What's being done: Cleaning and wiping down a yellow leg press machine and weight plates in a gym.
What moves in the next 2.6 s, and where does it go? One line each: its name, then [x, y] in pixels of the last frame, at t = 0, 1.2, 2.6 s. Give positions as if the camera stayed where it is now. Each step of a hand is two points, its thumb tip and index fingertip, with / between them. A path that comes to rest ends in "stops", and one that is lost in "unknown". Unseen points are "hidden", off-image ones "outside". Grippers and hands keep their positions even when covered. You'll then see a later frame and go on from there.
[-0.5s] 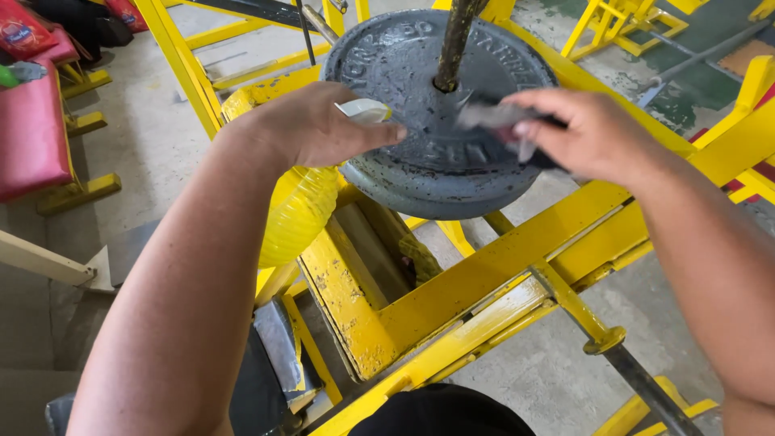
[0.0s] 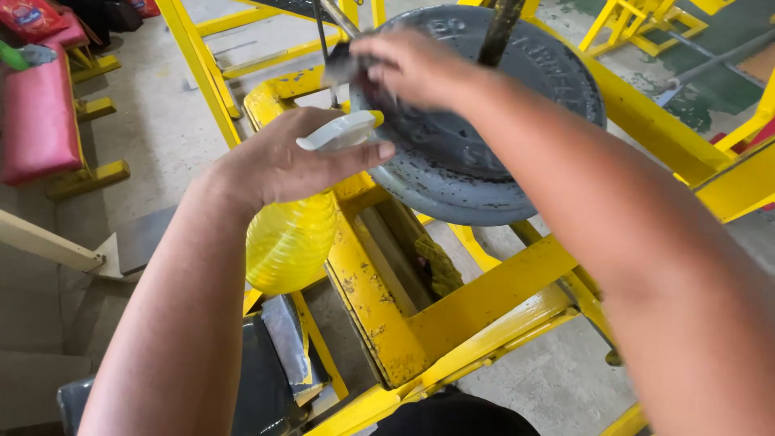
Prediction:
yellow spray bottle with white nozzle: [298, 218] [375, 255] [520, 347]
dark gray cleaning cloth: [348, 67] [528, 205] [576, 192]
left hand: [389, 162]/[350, 129] [485, 208]/[445, 180] [604, 300]/[560, 284]
right hand: [377, 71]/[361, 47] [556, 245]/[520, 234] [589, 195]/[593, 180]

